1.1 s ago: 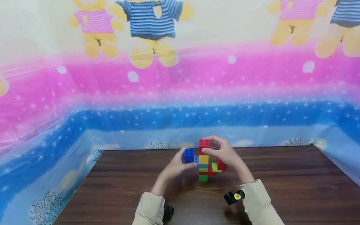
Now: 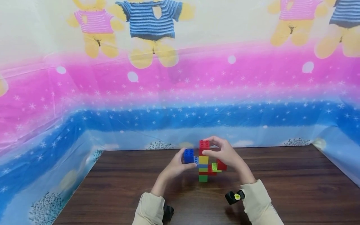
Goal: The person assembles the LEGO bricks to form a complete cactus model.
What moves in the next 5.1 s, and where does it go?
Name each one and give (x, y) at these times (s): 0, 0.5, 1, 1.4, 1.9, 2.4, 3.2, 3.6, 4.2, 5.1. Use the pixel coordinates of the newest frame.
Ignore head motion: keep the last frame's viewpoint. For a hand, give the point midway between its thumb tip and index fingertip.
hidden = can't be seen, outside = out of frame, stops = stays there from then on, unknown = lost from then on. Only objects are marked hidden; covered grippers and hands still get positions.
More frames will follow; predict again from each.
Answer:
right hand: (198, 145) (198, 145) (198, 146) (198, 146) (198, 146) (199, 144) (203, 143) (205, 140) (208, 136) (205, 140)

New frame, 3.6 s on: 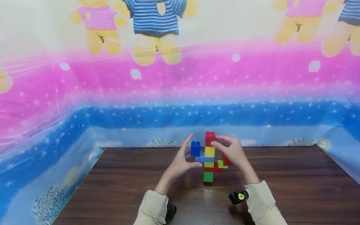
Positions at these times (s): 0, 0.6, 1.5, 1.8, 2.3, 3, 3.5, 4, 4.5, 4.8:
multicolored LEGO cactus model: (209, 159) (210, 160) (210, 159) (211, 160) (212, 160) (209, 159) (209, 160) (209, 158) (205, 154) (204, 154)
right hand: (208, 139) (210, 135) (207, 138) (207, 139) (208, 139) (207, 138) (206, 139) (210, 137) (211, 147) (210, 150)

